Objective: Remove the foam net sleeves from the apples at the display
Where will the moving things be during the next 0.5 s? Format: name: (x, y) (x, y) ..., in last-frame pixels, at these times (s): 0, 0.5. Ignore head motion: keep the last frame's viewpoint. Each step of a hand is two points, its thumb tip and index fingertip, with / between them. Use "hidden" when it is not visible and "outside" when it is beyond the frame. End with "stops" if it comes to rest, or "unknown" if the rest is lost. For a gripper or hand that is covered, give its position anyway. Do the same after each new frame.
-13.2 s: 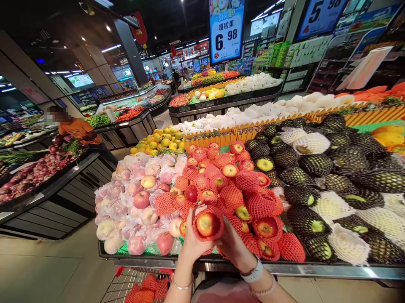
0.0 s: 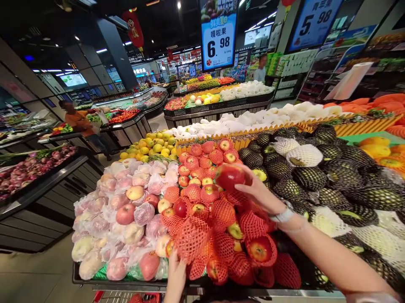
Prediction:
dark red apple: (230, 178) (214, 224)
right hand: (232, 185)/(230, 166) (216, 236)/(216, 208)

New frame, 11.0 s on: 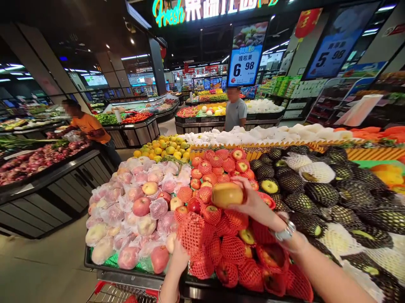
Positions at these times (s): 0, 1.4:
yellowish apple: (227, 195) (234, 237)
red foam net sleeve: (192, 234) (216, 244)
left hand: (196, 240)/(194, 229) (213, 252)/(213, 241)
right hand: (226, 202)/(230, 179) (244, 235)/(229, 220)

